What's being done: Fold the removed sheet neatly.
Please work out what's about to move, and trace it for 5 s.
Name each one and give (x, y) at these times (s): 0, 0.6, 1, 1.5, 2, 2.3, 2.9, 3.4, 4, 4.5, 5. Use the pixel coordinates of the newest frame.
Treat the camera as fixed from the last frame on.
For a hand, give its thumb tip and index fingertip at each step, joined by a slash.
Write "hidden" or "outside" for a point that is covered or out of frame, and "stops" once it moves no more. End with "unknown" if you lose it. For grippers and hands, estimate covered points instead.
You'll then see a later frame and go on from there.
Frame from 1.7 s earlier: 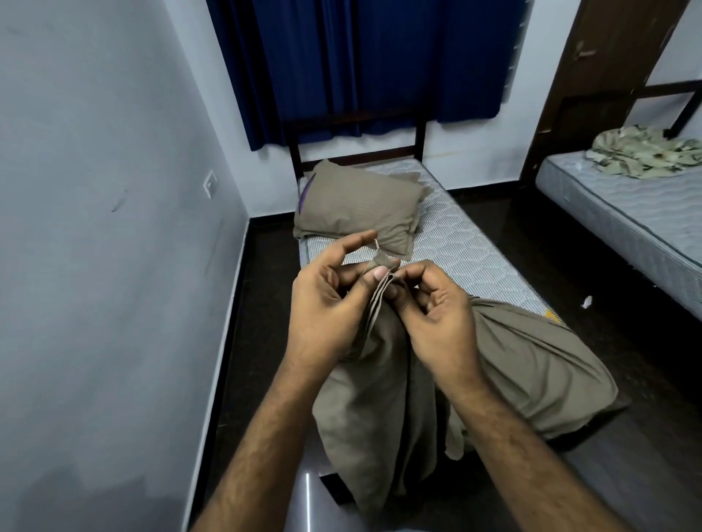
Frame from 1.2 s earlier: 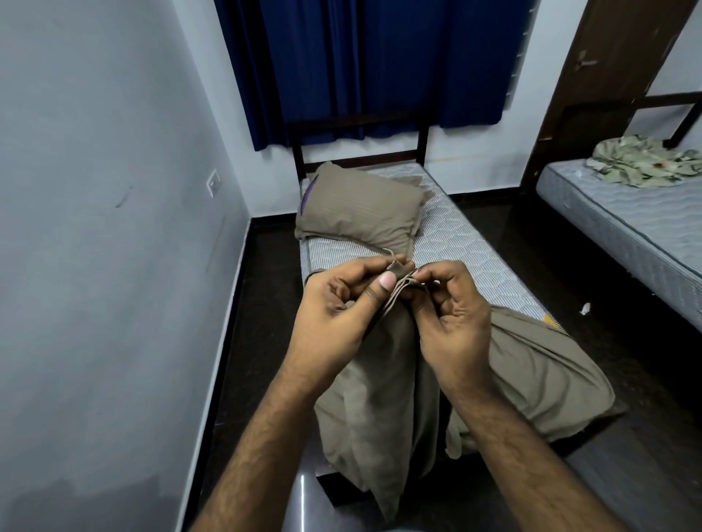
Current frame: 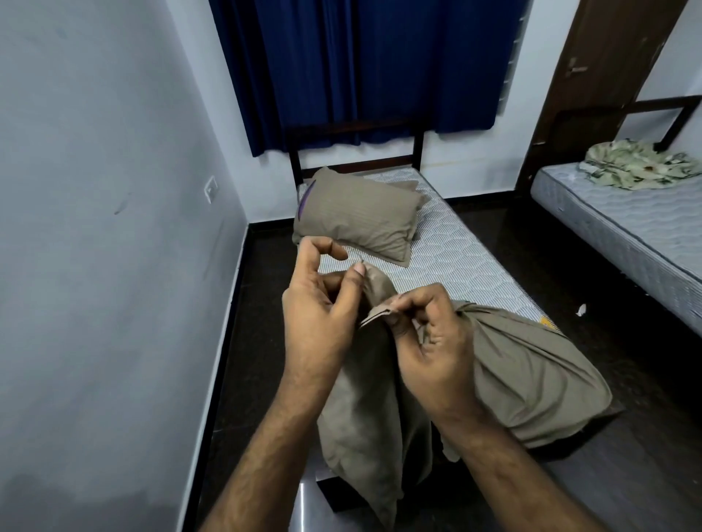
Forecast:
olive-khaki bed sheet: (386, 400) (398, 405) (395, 396) (380, 393) (371, 332) (404, 292) (419, 281) (331, 284) (367, 261) (359, 267) (356, 270)
left hand: (358, 266)/(347, 263) (398, 297)/(403, 284) (364, 276)/(376, 278) (341, 239)/(353, 241) (352, 167)/(353, 162) (395, 176)/(397, 174) (383, 219)/(392, 214) (318, 218)/(306, 211) (353, 206)/(343, 202) (335, 201)/(334, 195) (331, 216)/(330, 214)
right hand: (386, 305)/(394, 305) (393, 295)/(402, 297) (389, 300)/(400, 281) (368, 308)/(363, 303) (400, 200)/(393, 196) (445, 183)/(433, 163) (403, 211)/(402, 206) (339, 231)/(339, 219) (371, 197)/(369, 199) (356, 206)/(356, 210) (353, 207)/(348, 198)

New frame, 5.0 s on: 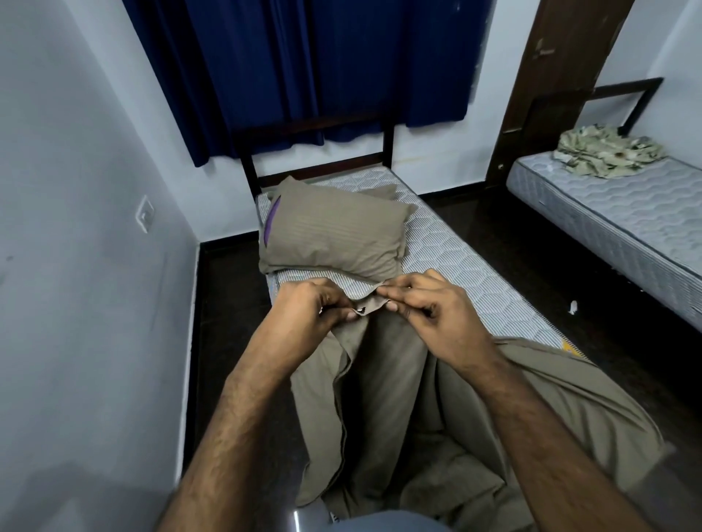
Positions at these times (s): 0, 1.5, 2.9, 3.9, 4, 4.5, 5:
olive-khaki bed sheet: (417, 422) (409, 404) (410, 405) (424, 421) (426, 421) (426, 419) (425, 412)
left hand: (352, 315)/(351, 312) (320, 267)/(320, 267) (339, 267)/(343, 241) (382, 349)/(376, 302) (382, 305)/(378, 293) (356, 248)/(352, 280) (323, 231)/(333, 258)
right hand: (388, 301)/(378, 286) (378, 308)/(380, 311) (420, 284)/(425, 285) (411, 286)/(420, 295) (412, 286)/(422, 294) (401, 305)/(405, 294) (403, 310)/(409, 295)

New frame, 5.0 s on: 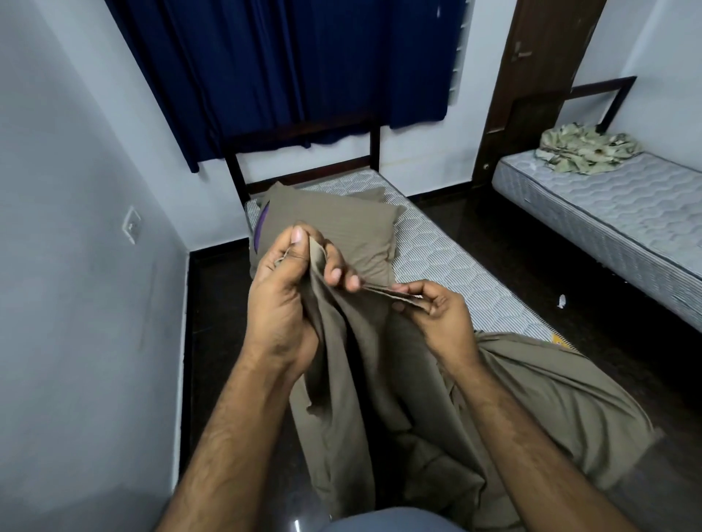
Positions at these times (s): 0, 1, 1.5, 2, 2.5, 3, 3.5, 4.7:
olive-khaki bed sheet: (417, 406) (407, 404) (404, 404) (406, 403) (405, 416) (414, 410) (409, 415) (425, 412)
left hand: (309, 232)/(320, 258) (288, 214)/(298, 249) (280, 216)/(290, 251) (273, 222)/(288, 251) (394, 290)/(369, 267) (380, 289)/(366, 277) (361, 246)/(348, 259) (392, 328)/(396, 269)
right hand: (393, 309)/(398, 293) (380, 323)/(383, 293) (378, 316)/(372, 301) (394, 303)/(385, 298) (397, 299)/(385, 292) (392, 274)/(380, 263) (372, 304)/(371, 287) (408, 281)/(404, 276)

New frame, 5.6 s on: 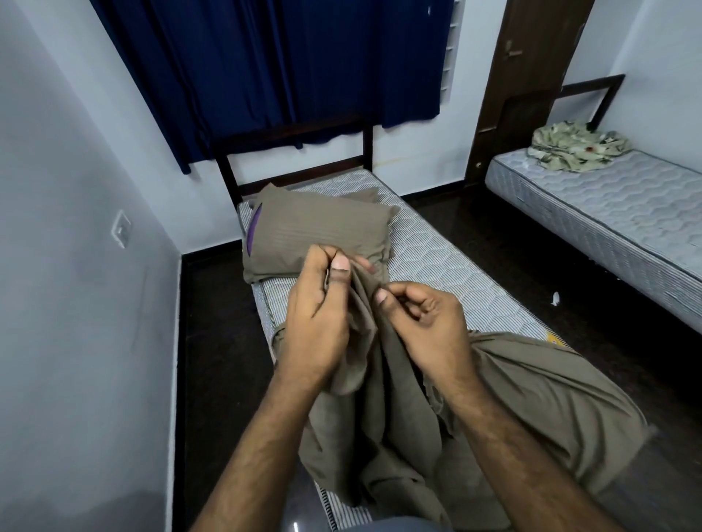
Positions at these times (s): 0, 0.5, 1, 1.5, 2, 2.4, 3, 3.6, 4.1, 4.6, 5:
olive-khaki bed sheet: (411, 417) (398, 423) (393, 420) (401, 413) (400, 414) (402, 415) (400, 420) (396, 428) (397, 428) (398, 429) (408, 416)
left hand: (341, 258)/(350, 273) (353, 313)/(353, 304) (319, 293)/(334, 291) (338, 289)/(362, 267) (344, 275)/(352, 274) (376, 294)/(370, 278) (340, 263)/(344, 261) (330, 249)/(338, 269) (382, 304)/(355, 277) (355, 275)/(343, 273) (333, 247)/(327, 263)
right hand: (378, 295)/(375, 291) (355, 310)/(353, 298) (349, 319)/(348, 310) (389, 278)/(383, 270) (392, 285)/(379, 273) (393, 293)/(373, 278) (382, 287)/(379, 277) (368, 301)/(359, 291) (390, 284)/(378, 277) (381, 297)/(369, 286) (361, 313)/(356, 301)

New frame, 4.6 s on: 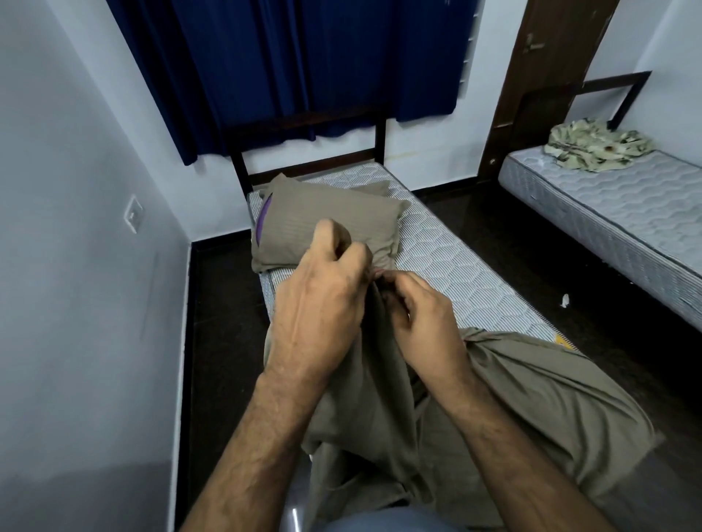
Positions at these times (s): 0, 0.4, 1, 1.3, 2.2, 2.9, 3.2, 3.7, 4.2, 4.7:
olive-khaki bed sheet: (404, 422) (414, 410) (408, 403) (406, 405) (409, 424) (418, 425) (413, 423) (408, 383) (402, 404) (405, 405)
left hand: (366, 267)/(354, 263) (346, 237)/(338, 253) (331, 228)/(323, 245) (328, 223)/(320, 244) (399, 317)/(372, 283) (355, 257)/(334, 269) (350, 255)/(328, 271) (319, 223)/(302, 248) (319, 237)/(305, 258) (320, 250)/(304, 266)
right hand: (390, 290)/(379, 278) (370, 305)/(366, 293) (381, 272)/(388, 262) (384, 281)/(386, 272) (383, 288)/(378, 279) (362, 332)/(346, 301) (360, 317)/(351, 293) (427, 244)/(419, 233) (371, 296)/(380, 276) (399, 290)/(404, 269)

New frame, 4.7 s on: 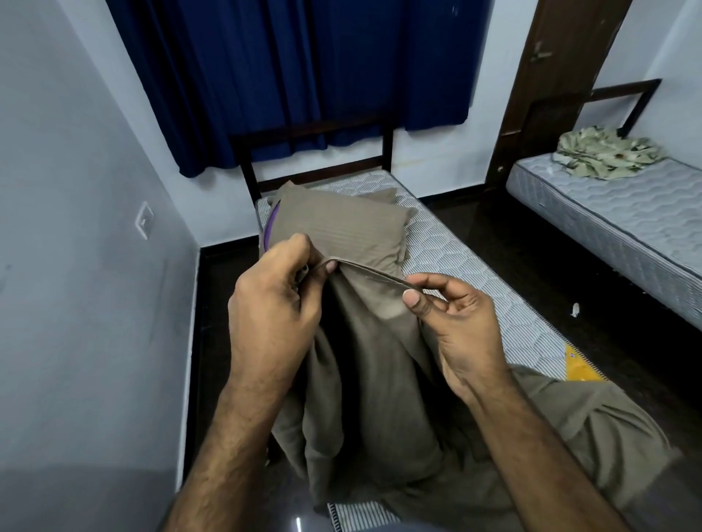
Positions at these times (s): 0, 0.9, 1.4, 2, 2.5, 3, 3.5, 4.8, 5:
olive-khaki bed sheet: (411, 417) (416, 410) (413, 421) (420, 423) (420, 427) (414, 418) (415, 419) (416, 414) (417, 401)
left hand: (327, 261)/(312, 276) (325, 258)/(309, 283) (421, 312)/(379, 284) (375, 271)/(361, 288) (351, 257)/(364, 254) (328, 253)/(334, 256) (314, 248)/(327, 250) (272, 235)/(287, 250) (259, 236)/(277, 251)
right hand: (406, 301)/(411, 280) (405, 300)/(414, 300) (393, 283)/(411, 290) (391, 305)/(391, 291) (372, 315)/(378, 301) (388, 306)/(393, 289) (381, 319)/(385, 307) (398, 324)/(393, 320) (411, 305)/(411, 298)

